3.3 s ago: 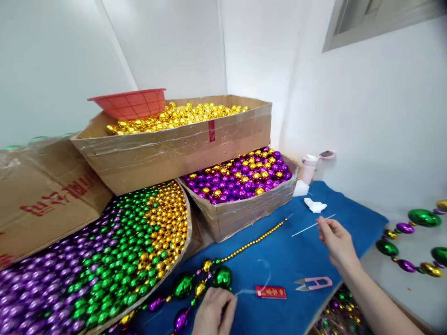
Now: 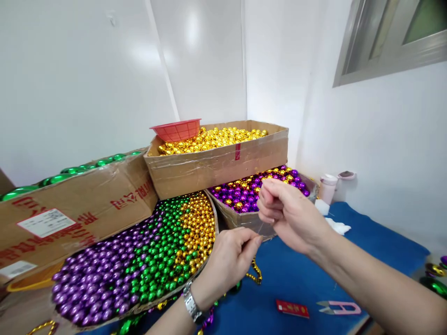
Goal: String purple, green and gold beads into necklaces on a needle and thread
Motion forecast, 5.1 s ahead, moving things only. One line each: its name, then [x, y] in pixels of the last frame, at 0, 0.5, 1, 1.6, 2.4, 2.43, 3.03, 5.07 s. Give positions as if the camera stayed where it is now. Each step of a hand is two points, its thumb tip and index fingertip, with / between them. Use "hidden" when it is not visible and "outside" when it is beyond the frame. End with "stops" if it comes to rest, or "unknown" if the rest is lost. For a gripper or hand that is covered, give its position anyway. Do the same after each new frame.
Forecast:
purple, green and gold bead necklace: [227, 293] [243, 316] [253, 317] [237, 308] [240, 305] [240, 305] [237, 303] [229, 298]
left hand: [261, 239]/[256, 260] [261, 260]/[256, 281] [271, 282]/[274, 296] [245, 271]/[250, 269] [238, 279]/[226, 248] [239, 280]/[228, 252] [238, 274]/[224, 239] [205, 274]/[207, 296]
right hand: [261, 183]/[273, 204] [244, 150]/[258, 174] [212, 265]/[219, 259] [256, 289]/[260, 304] [245, 274]/[240, 285] [244, 277]/[239, 289] [252, 312]/[258, 312] [257, 257]/[260, 272]

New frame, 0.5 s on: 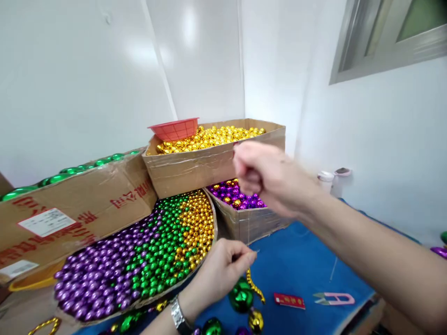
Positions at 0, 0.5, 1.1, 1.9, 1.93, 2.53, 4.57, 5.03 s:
purple, green and gold bead necklace: [239, 302] [250, 307] [235, 299] [238, 295] [238, 296] [236, 294] [227, 289] [215, 294]
left hand: [258, 253]/[253, 273] [268, 274]/[271, 287] [243, 264]/[248, 262] [236, 272]/[224, 242] [237, 272]/[226, 245] [236, 267]/[223, 234] [204, 267]/[206, 287] [202, 209]/[202, 228]
right hand: [239, 146]/[251, 168] [211, 259]/[218, 253] [253, 281]/[258, 294] [243, 267]/[239, 277] [242, 269]/[238, 281] [250, 302]/[255, 302] [255, 251]/[258, 264] [235, 235]/[244, 242]

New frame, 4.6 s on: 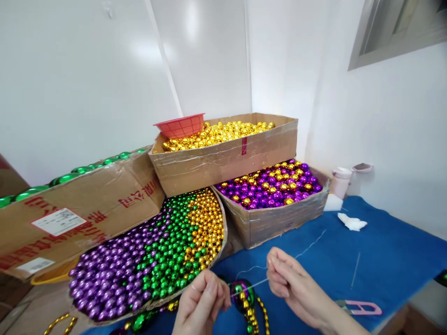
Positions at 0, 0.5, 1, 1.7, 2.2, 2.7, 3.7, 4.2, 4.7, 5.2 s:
purple, green and gold bead necklace: [242, 300] [233, 313] hidden [230, 306] [234, 300] [237, 296] [237, 302] [237, 314] [232, 322] [224, 326]
small green bead: hidden [236, 247] hidden [206, 224] [238, 241] hidden hidden hidden hidden hidden
left hand: [217, 274]/[219, 296] [215, 214]/[216, 238] unknown
right hand: [271, 256]/[274, 271] [250, 241]/[259, 247] unknown

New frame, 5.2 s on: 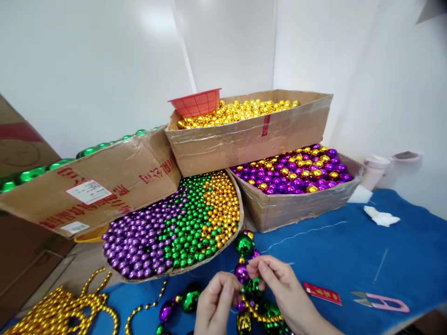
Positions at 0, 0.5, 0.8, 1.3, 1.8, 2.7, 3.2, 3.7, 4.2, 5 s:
purple, green and gold bead necklace: [243, 300] [239, 293] [238, 291] [232, 291] [228, 296] [234, 299] [235, 300] [236, 293] [235, 296] [235, 297]
left hand: [235, 279]/[241, 294] [226, 268]/[230, 282] [230, 273]/[228, 273] unknown
right hand: [258, 261]/[250, 269] [246, 262]/[243, 273] [238, 264]/[240, 269] [225, 272]/[225, 265] [231, 283]/[237, 294] [250, 250]/[249, 259] [246, 248]/[252, 262] [224, 264]/[223, 265] [232, 278]/[227, 282] [238, 282]/[240, 288]

